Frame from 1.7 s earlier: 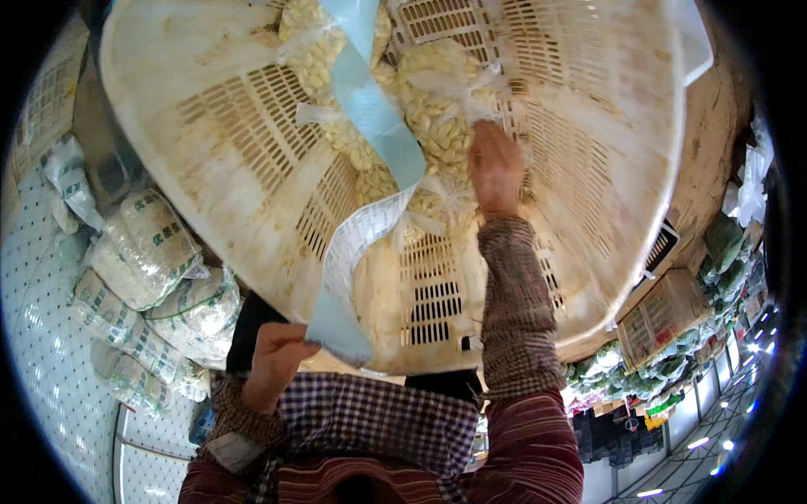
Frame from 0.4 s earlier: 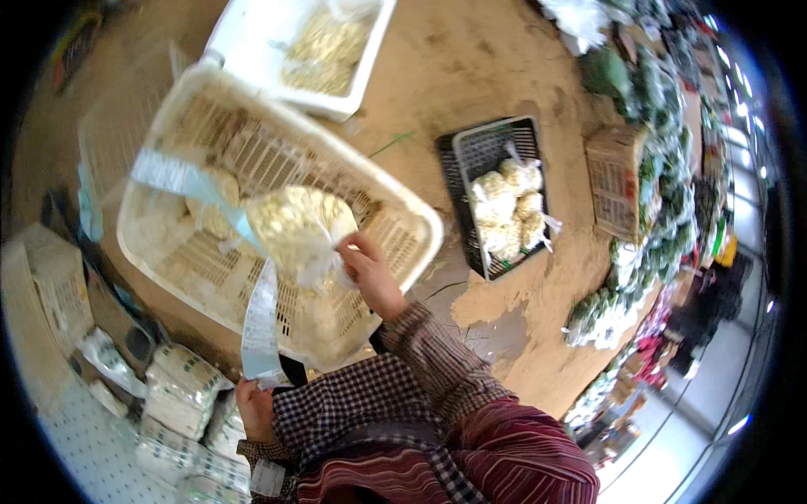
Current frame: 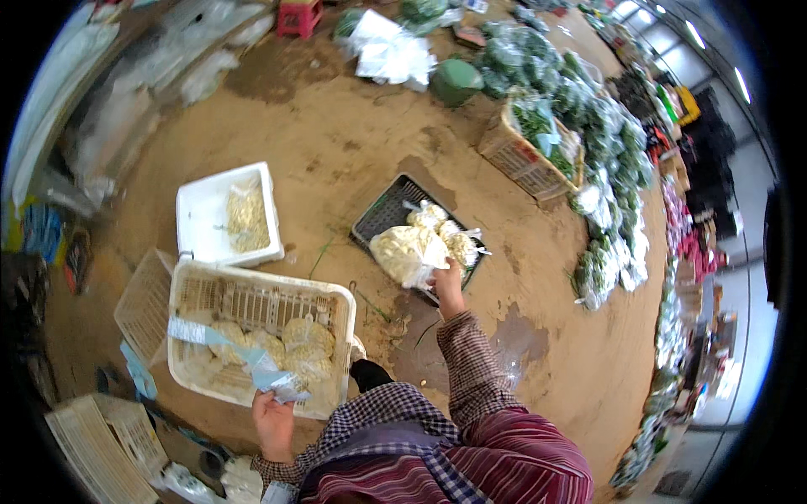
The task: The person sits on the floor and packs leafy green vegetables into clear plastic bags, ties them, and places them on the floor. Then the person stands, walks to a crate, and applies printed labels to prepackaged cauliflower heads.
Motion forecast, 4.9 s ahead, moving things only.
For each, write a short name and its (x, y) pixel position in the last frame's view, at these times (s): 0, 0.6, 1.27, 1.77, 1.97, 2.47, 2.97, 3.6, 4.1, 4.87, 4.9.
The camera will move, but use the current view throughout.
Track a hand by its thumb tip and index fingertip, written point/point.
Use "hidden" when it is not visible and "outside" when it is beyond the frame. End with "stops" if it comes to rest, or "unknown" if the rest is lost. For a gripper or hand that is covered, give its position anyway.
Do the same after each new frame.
long blue strip of printed labels: (256, 359) (408, 472) (546, 397) (563, 308) (569, 280) (592, 173) (648, 227) (678, 266) (678, 318) (691, 361) (692, 361)
clear bag of peeled garlic: (406, 253) (432, 231) (432, 231) (432, 231) (432, 231) (432, 231) (432, 231) hidden hidden hidden hidden
left hand: (269, 395)/(268, 377) (444, 477)/(455, 461) (594, 380)/(594, 349) (538, 320)/(535, 311) (522, 303)/(516, 297) (559, 150)/(553, 145) (665, 215)/(668, 213) (682, 263)/(686, 261) (678, 325)/(680, 330) (693, 358)/(690, 365) (693, 359)/(691, 366)
right hand: (433, 269)/(442, 258) (489, 459)/(485, 460) (627, 360)/(627, 353) (691, 281)/(689, 279) (694, 267)/(694, 266) (646, 239)/(645, 239) (663, 267)/(661, 267) (685, 283)/(685, 281) (683, 336)/(682, 336) (695, 371)/(695, 370) (696, 372)/(696, 371)

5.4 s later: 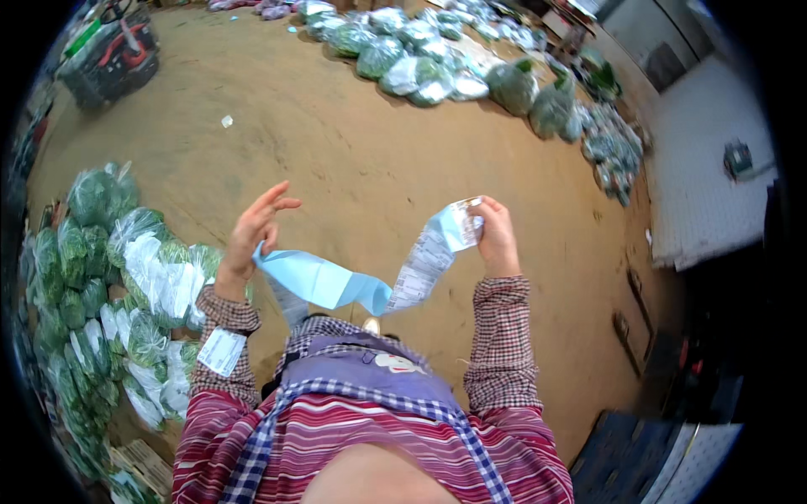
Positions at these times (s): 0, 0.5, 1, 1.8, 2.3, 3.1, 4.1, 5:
long blue strip of printed labels: (325, 281) (393, 63) (472, 13) (520, 4) (526, 3) outside outside outside
left hand: (272, 205)/(286, 181) (397, 11)/(414, 28) outside outside (532, 1)/(531, 1) outside outside outside
right hand: (472, 203)/(470, 201) (435, 67)/(432, 64) (498, 32)/(497, 30) (537, 19)/(535, 19) (542, 12)/(540, 12) outside outside outside

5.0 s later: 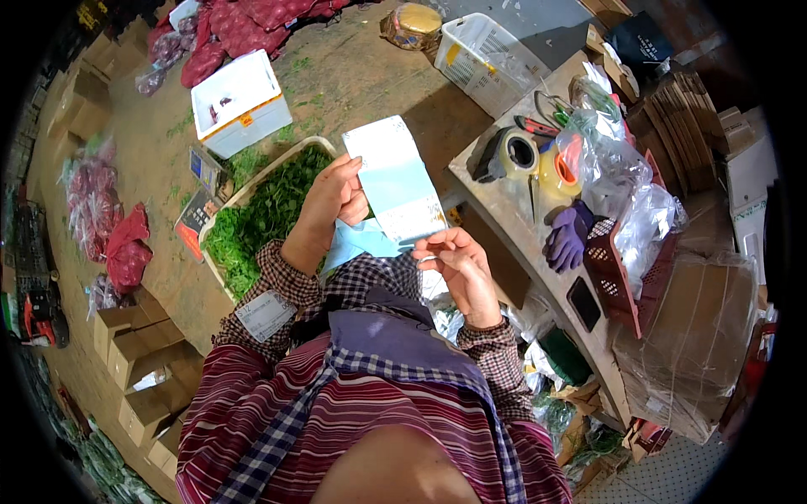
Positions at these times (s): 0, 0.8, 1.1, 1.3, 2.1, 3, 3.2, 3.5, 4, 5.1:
long blue strip of printed labels: (385, 208) (399, 38) outside outside (460, 68) (471, 77) (495, 105) (497, 109) (499, 106) (492, 85)
large white paper sheet: hidden (526, 142) (526, 142) (526, 142) (526, 142) (530, 141) (523, 126) (527, 123) (528, 115) (538, 109)
left hand: (359, 159)/(375, 168) (381, 15)/(386, 19) outside unknown
right hand: (446, 252)/(436, 241) (424, 88)/(421, 89) (449, 77)/(440, 85) (447, 94)/(444, 101) (500, 150)/(497, 148) (528, 152)/(528, 151) (521, 138)/(520, 141) (518, 132)/(517, 133) (510, 114)/(512, 116) (522, 112)/(527, 110)

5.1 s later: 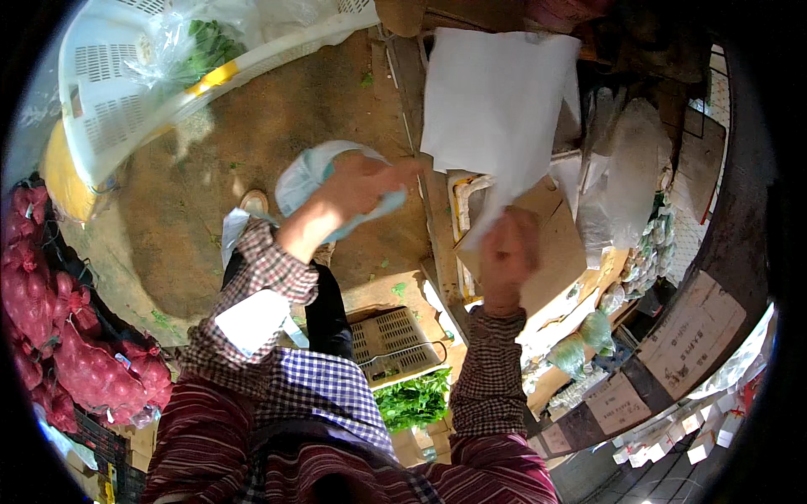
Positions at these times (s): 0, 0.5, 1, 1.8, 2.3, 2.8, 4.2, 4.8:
long blue strip of printed labels: (322, 176) (381, 173) (376, 238) (244, 205) (207, 310) (229, 306) outside (608, 468)
large white paper sheet: (498, 111) (486, 112) (456, 128) (391, 100) (500, 120) (519, 137) hidden hidden
torn scrap of white paper: hidden hidden hidden (293, 213) (209, 247) (243, 246) outside (596, 488)
left hand: (402, 170)/(396, 187) (443, 214)/(442, 201) (350, 230)/(365, 226) (291, 291)/(302, 274) (188, 287)/(200, 289) (238, 306)/(246, 281) outside outside/(676, 467)
right hand: (496, 228)/(504, 216) (481, 175)/(470, 168) (609, 149)/(608, 151) (311, 131)/(303, 80) (584, 174)/(589, 168) (499, 254)/(499, 219) outside/(522, 502) (595, 495)/(632, 461)

